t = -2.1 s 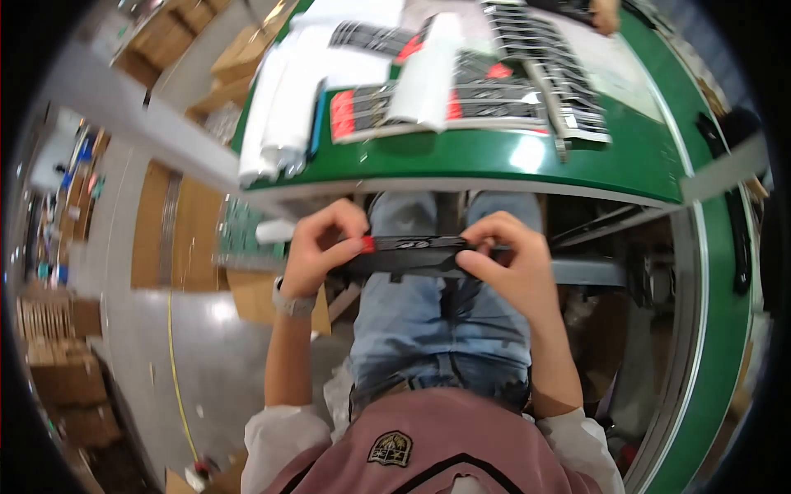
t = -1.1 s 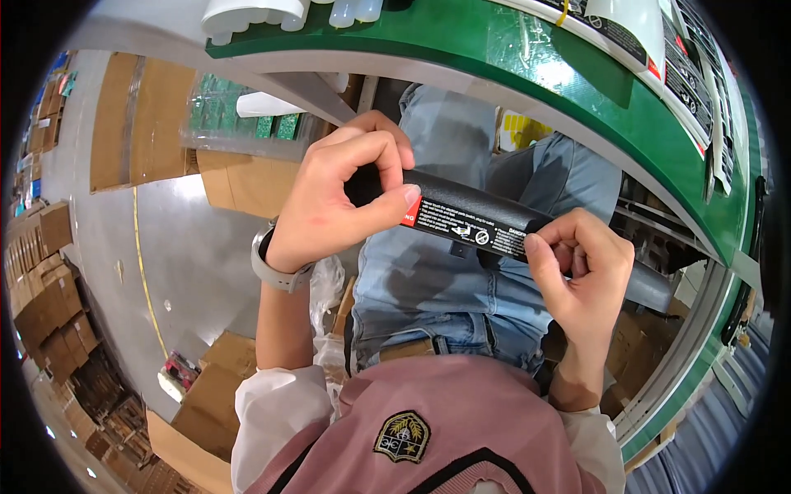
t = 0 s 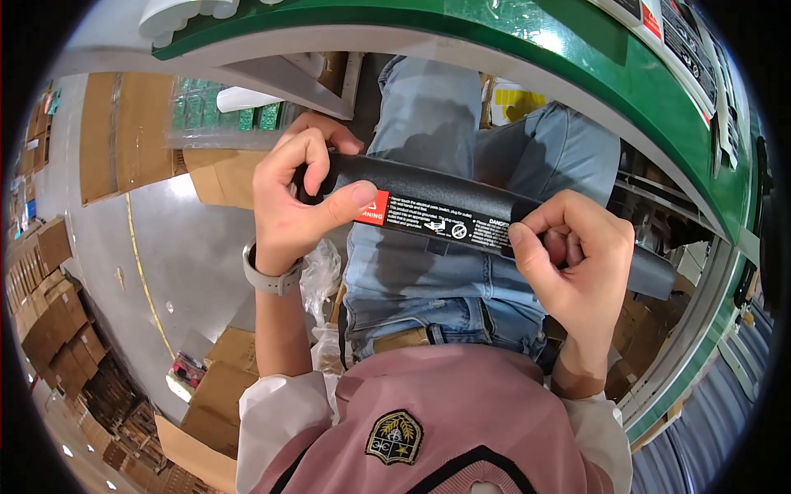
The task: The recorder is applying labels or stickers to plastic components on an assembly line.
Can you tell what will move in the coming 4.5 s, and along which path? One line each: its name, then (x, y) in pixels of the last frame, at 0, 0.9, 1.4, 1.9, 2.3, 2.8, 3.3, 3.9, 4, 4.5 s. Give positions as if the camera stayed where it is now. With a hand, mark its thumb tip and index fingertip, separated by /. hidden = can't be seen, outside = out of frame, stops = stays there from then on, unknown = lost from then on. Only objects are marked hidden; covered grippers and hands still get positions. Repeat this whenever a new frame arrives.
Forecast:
long black plastic housing: (494, 212) (477, 218) (583, 258) (721, 340) (703, 334) (756, 327) (756, 327) hidden hidden hidden
black and red warning label: (439, 221) (422, 216) (404, 211) hidden hidden hidden hidden hidden hidden hidden
left hand: (371, 194)/(307, 188) (374, 188)/(311, 188) (318, 165)/(284, 177) (357, 129)/(353, 138) (468, 166)/(454, 176) outside unknown
right hand: (520, 232)/(537, 239) (470, 261)/(453, 191) (644, 275)/(658, 244) (654, 409)/(651, 406) (685, 362)/(681, 357) (715, 240)/(724, 228) unknown

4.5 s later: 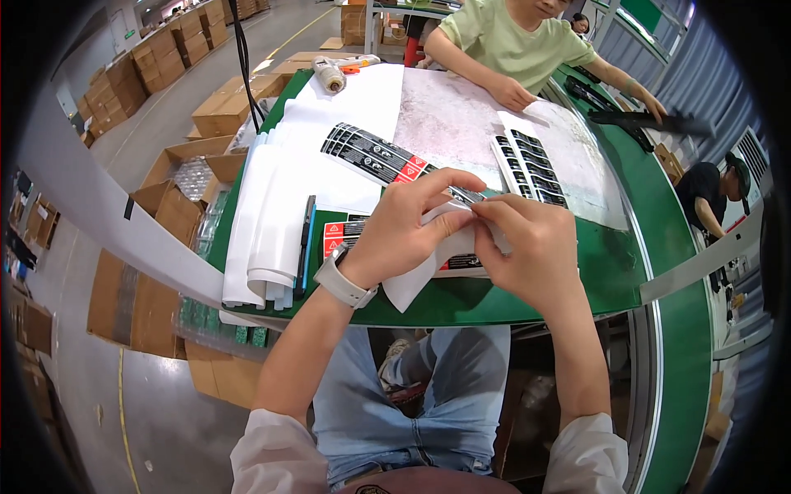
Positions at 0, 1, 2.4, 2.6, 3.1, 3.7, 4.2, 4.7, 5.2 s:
long black plastic housing: (664, 191) (664, 191) (664, 191) (664, 191) (664, 191) (664, 191) (664, 191) (674, 492) (678, 472)
black and red warning label: (467, 196) hidden (409, 366) (419, 364) (447, 392) (455, 394) (703, 320) hidden hidden
white backing paper strip: (423, 262) (453, 281) hidden hidden hidden hidden hidden hidden hidden
left hand: (467, 220)/(476, 186) (481, 239)/(492, 209) (420, 358)/(394, 361) (425, 364)/(402, 364) (431, 393)/(411, 390) (430, 389)/(408, 386) (417, 411)/(411, 409) (439, 404)/(432, 410) (493, 415)/(486, 421)
right hand: (483, 223)/(483, 216) (507, 224)/(508, 223) (456, 382)/(471, 342) (477, 365)/(498, 319) (494, 354)/(500, 342) (492, 384)/(505, 370) (655, 374)/(692, 360) unknown

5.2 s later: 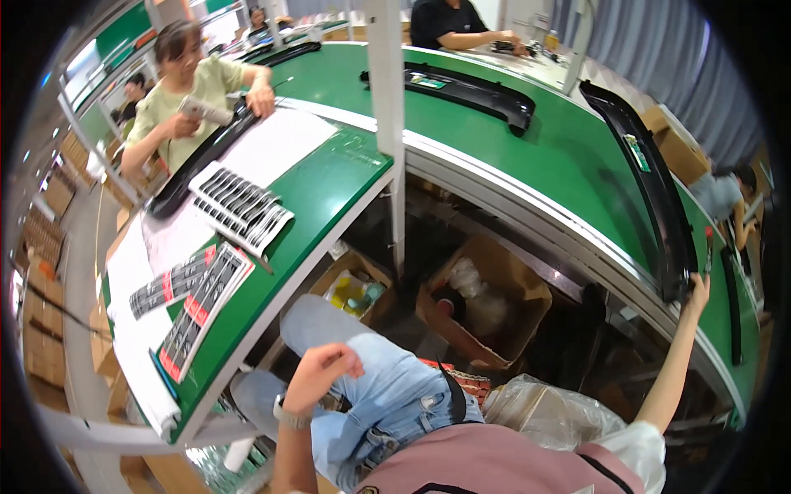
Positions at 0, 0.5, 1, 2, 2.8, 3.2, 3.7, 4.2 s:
long black plastic housing: (653, 191) (424, 398) (313, 394) (296, 400) (285, 412) (283, 416) stops
black and red warning label: (708, 251) (528, 174) (375, 152) (267, 392) (286, 437) stops
left hand: (355, 355)/(360, 364) (290, 419)/(286, 369) (271, 430)/(265, 432) (271, 430)/(261, 422) (271, 451)/(271, 459) (274, 451)/(272, 462) (282, 453)/(273, 470) (280, 455)/(274, 474)
right hand: (697, 277)/(707, 272) (540, 280)/(542, 204) (401, 254)/(398, 190) (297, 382)/(290, 376) (298, 409)/(306, 405) stops

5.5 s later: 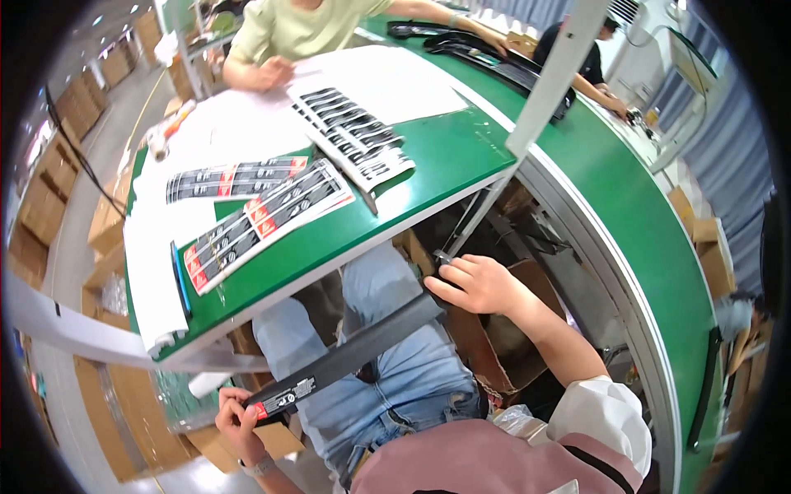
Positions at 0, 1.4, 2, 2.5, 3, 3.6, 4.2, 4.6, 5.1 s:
long black plastic housing: (352, 354) (613, 171) hidden hidden hidden hidden hidden hidden hidden
black and red warning label: hidden hidden hidden hidden (254, 234) (260, 231) (252, 243) (622, 359) (715, 373)
sheet of black and red warning labels: hidden (266, 215) (265, 217) (287, 189) (252, 185) (254, 187) (262, 186) (241, 201) (258, 197)
left hand: (251, 412)/(243, 421) (262, 224)/(244, 207) (262, 224)/(245, 210) (250, 211)/(249, 200) (260, 212)/(259, 182) (265, 213)/(264, 187) (242, 214)/(246, 200) (219, 203)/(212, 191) (179, 213)/(172, 196)
right hand: (455, 293)/(437, 279) (312, 176)/(297, 152) (276, 210)/(265, 198) (308, 166)/(291, 157) (275, 191)/(265, 172) (277, 197)/(273, 179) (275, 213)/(274, 199) (566, 197)/(583, 182) (688, 403)/(708, 389)

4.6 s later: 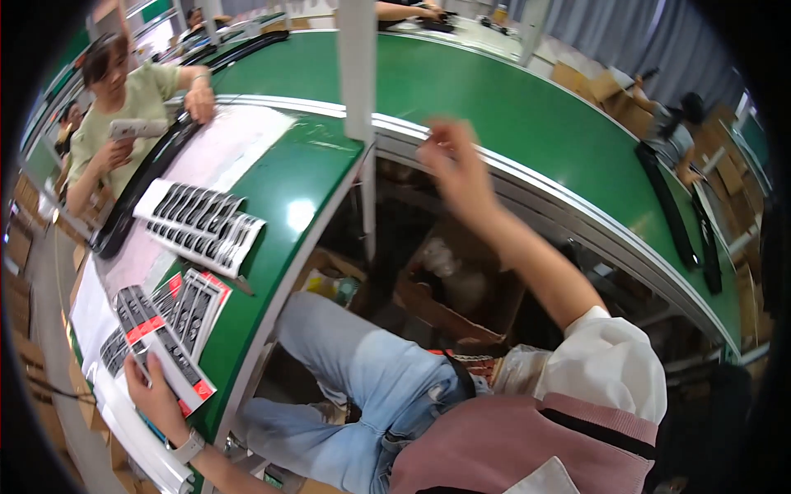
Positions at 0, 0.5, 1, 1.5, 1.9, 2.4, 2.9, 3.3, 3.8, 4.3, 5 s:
long black plastic housing: (667, 204) (667, 204) (657, 195) (584, 207) (511, 397) (329, 423) (306, 441) (302, 455) (302, 463) (301, 470) (313, 453)
black and red warning label: (583, 276) (691, 209) (621, 135) (509, 215) (447, 285) (293, 394) (316, 460) (306, 467) (317, 474) stops
left hand: (148, 352)/(137, 345) (125, 388)/(112, 377) (438, 261)/(437, 252) (518, 251)/(519, 219) (386, 417)/(429, 358) (324, 467)/(292, 456) (276, 482)/(280, 469) (297, 491)/(298, 488) (302, 492)/outside (307, 489)/outside (308, 491)/outside
right hand: (433, 152)/(442, 128) (681, 249)/(693, 226) (623, 201)/(636, 157) (542, 318)/(571, 238) (535, 289)/(499, 277) (353, 384)/(312, 392) (324, 428)/(320, 423) (321, 439)/(321, 434) (329, 441)/(332, 438) (333, 443)/(337, 439) (330, 447)/(334, 444)

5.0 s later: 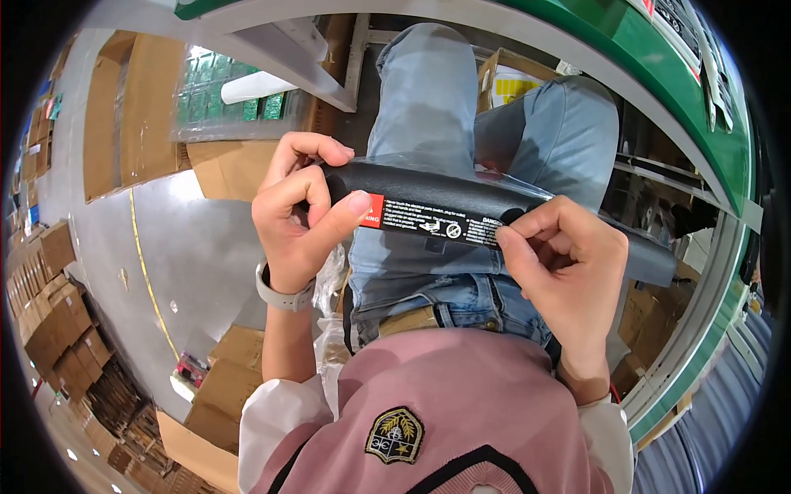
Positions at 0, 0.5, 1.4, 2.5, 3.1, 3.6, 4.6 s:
long black plastic housing: (501, 210) (509, 217) (727, 227) hidden hidden hidden hidden
left hand: (368, 201)/(315, 222) (365, 196)/(315, 219) (280, 125)/(284, 132) unknown
right hand: (507, 229)/(521, 239) (459, 255)/(453, 192) (662, 372)/(671, 367) unknown

